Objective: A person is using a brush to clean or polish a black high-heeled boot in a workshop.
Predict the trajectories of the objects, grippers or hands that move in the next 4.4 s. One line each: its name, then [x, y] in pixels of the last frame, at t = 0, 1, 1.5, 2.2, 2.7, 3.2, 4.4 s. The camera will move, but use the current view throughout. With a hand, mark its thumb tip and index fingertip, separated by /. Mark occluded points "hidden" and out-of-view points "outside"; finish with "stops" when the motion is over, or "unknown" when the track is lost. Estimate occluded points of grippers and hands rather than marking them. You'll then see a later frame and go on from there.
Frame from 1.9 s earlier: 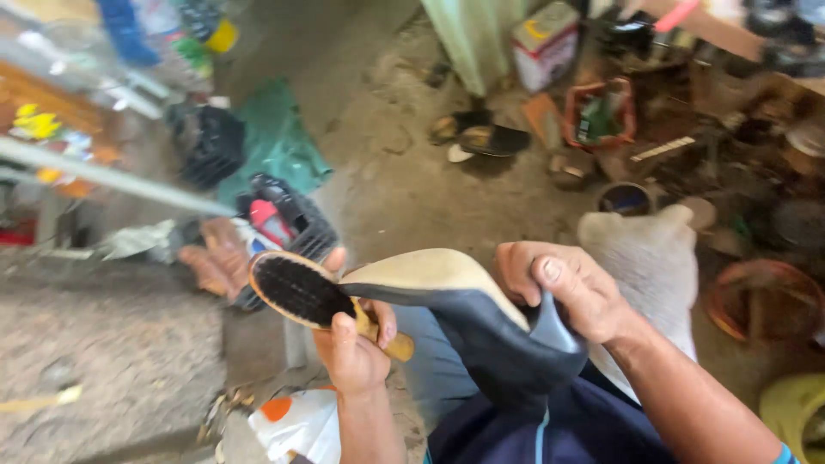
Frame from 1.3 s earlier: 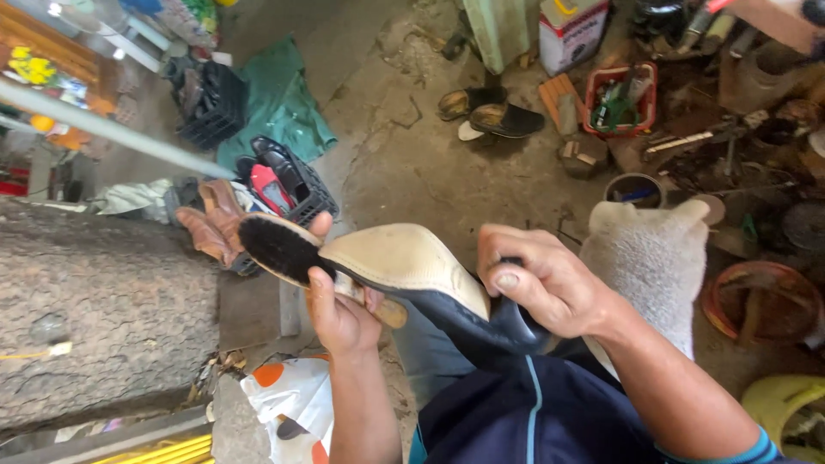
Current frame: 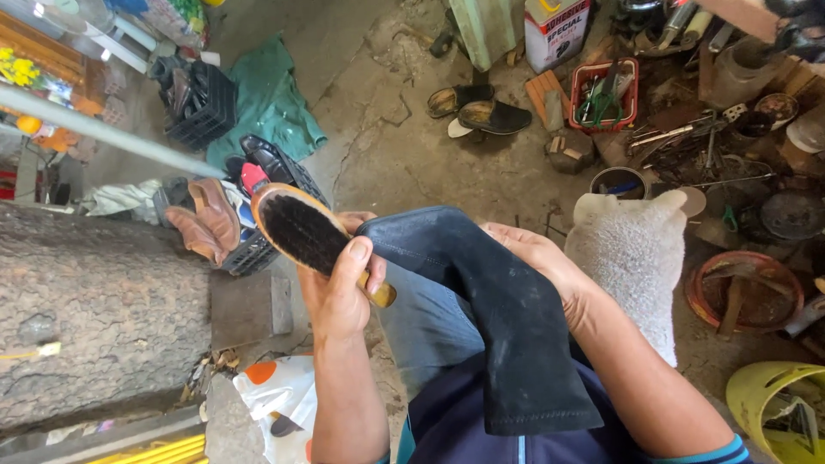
wooden shoe brush: [313, 240] [339, 230] [335, 233] [247, 370] outside outside [298, 442]
black high-heeled boot: [496, 296] [510, 286] [504, 228] [336, 288] [249, 447] outside [261, 417]
left hand: [364, 240]/[366, 225] [374, 240]/[382, 207] [368, 223]/[365, 229] [261, 344]/[268, 359] outside outside [289, 423]/[292, 417]
right hand: [482, 229]/[467, 239] [485, 274]/[468, 292] [480, 264]/[461, 286] [453, 287]/[440, 277] unknown

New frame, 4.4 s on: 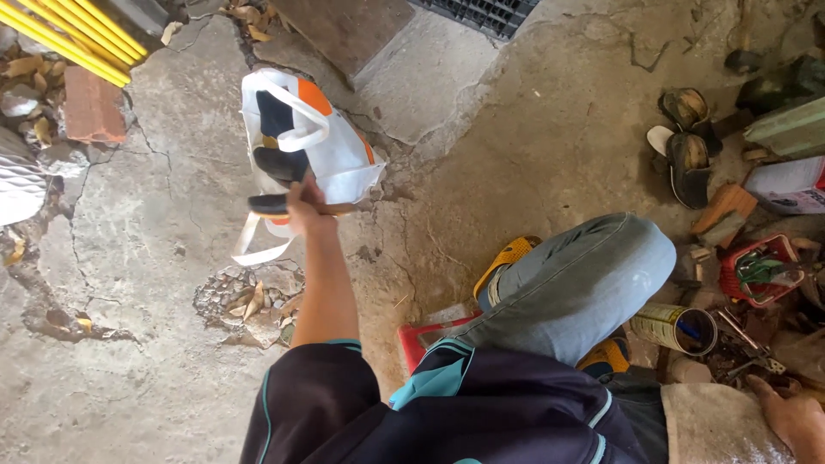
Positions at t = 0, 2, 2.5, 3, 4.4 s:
wooden shoe brush: [291, 206] hidden hidden [603, 183] [768, 440]
right hand: [749, 371]/[790, 393] outside outside outside outside

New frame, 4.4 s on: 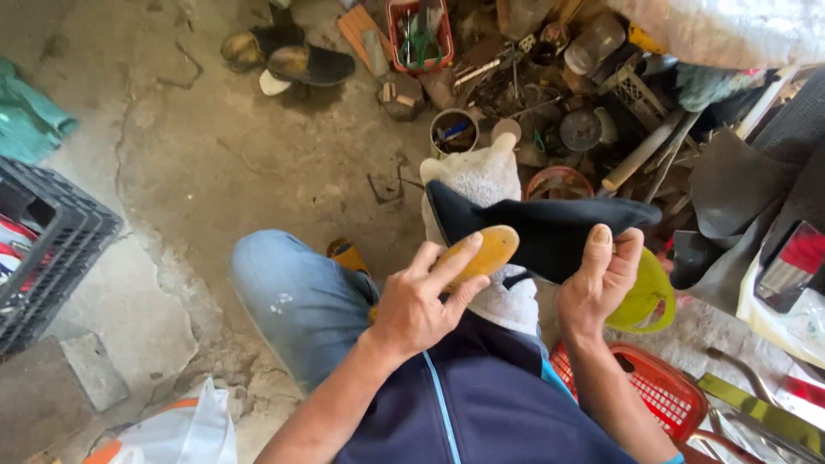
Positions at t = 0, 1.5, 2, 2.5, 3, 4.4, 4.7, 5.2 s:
wooden shoe brush: [462, 266] [474, 291] [424, 225] [419, 199] [453, 223] [498, 236] [499, 204] [510, 239]
black high-heeled boot: [541, 232] [503, 223] [535, 243] [546, 247] [537, 234] [504, 206] [509, 243] [537, 199]
left hand: [485, 283]/[479, 242] [494, 309]/[498, 278] [435, 240]/[431, 202] [429, 214]/[417, 176] [469, 237]/[459, 194] [509, 245]/[517, 204] [517, 219]/[522, 182] [527, 265]/[531, 218]
right hand: [608, 229]/[597, 236] [563, 209]/[524, 202] [609, 199]/[583, 210] [623, 201]/[595, 210] [624, 203]/[563, 202] [580, 182]/[506, 183] [578, 187]/[513, 183] [579, 189]/[547, 180]

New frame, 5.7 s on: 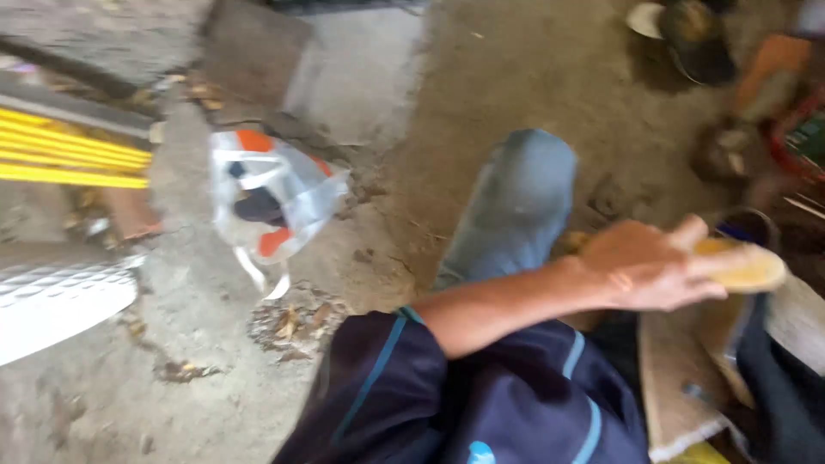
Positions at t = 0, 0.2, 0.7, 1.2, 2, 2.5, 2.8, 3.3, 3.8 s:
wooden shoe brush: [719, 263] [728, 368] [726, 298] [715, 348] [715, 264] [706, 266] [692, 239] [761, 240] [779, 346]
black high-heeled boot: [780, 367] [817, 415] [756, 376] [774, 390] [743, 382] [775, 392] [774, 376] [758, 385] [723, 393]
left hand: [722, 296]/[763, 255] [696, 391]/[692, 378] [722, 326]/[764, 291] [698, 366]/[753, 348] [707, 283]/[748, 252] [699, 289]/[734, 260] [690, 255]/[715, 226] [769, 249]/[771, 204] [769, 374]/[813, 350]
right hand: outside outside [760, 422]/[751, 398] [805, 456]/[800, 431] [778, 446]/[782, 419] [719, 426]/outside [747, 428]/[805, 416] [785, 449]/[792, 421] [743, 420]/[760, 405]

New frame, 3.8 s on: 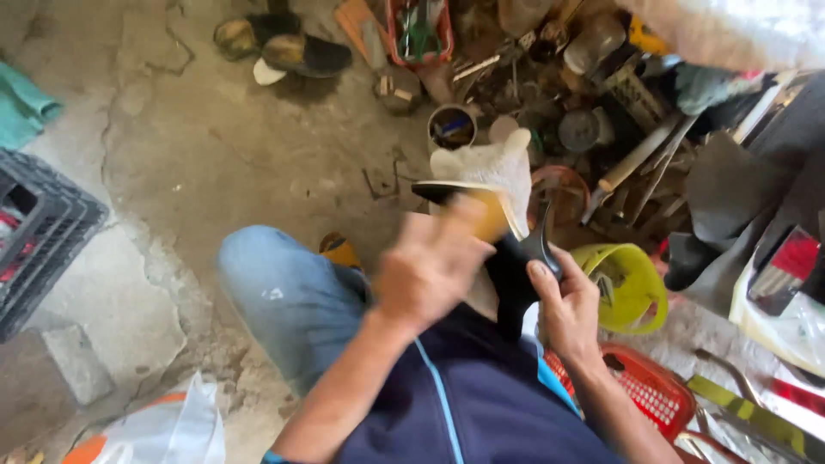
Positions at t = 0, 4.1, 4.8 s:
wooden shoe brush: [464, 224] hidden [265, 281]
black high-heeled boot: [511, 260] [468, 251] [468, 251]
right hand: [532, 265]/[534, 242] [622, 235]/[607, 220] outside

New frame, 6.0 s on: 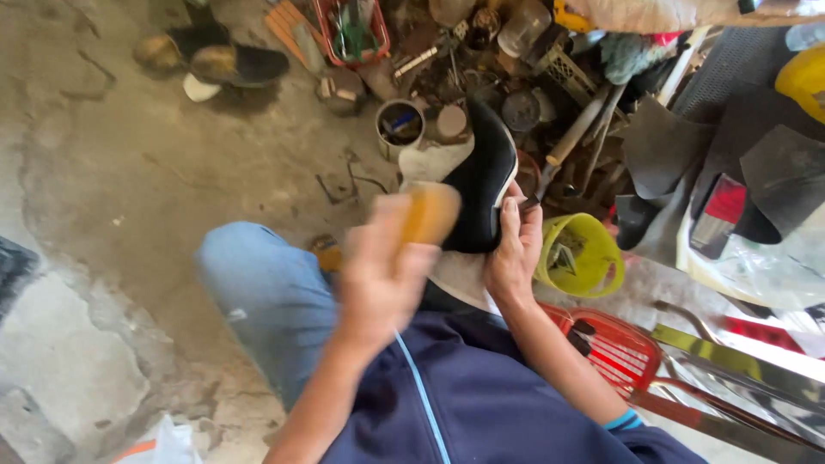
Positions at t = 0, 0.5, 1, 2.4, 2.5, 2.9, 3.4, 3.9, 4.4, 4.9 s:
wooden shoe brush: [415, 224] [427, 226] [426, 205] [408, 208] [432, 231] [418, 199] [364, 177] [440, 201] [394, 177] [397, 175]
black high-heeled boot: [480, 183] [483, 188] [467, 202] [434, 245] [439, 250] [436, 243] [448, 234] [470, 257] [467, 250] [460, 252]
left hand: [425, 246]/[403, 202] [429, 247]/[423, 221] [429, 225]/[421, 191] [432, 230]/[432, 193] [447, 241]/[447, 205] [444, 227]/[435, 189] [391, 193]/[370, 155] [438, 213]/[419, 174] [413, 202]/[397, 168] [413, 207]/[401, 171]
right hand: [512, 200]/[508, 198] [521, 205]/[520, 207] [500, 199]/[499, 196] [492, 213]/[469, 206] [492, 213]/[467, 214] [490, 214]/[467, 219] [510, 212]/[489, 233] [522, 218]/[495, 237] [526, 214]/[500, 234] [519, 215]/[495, 237]

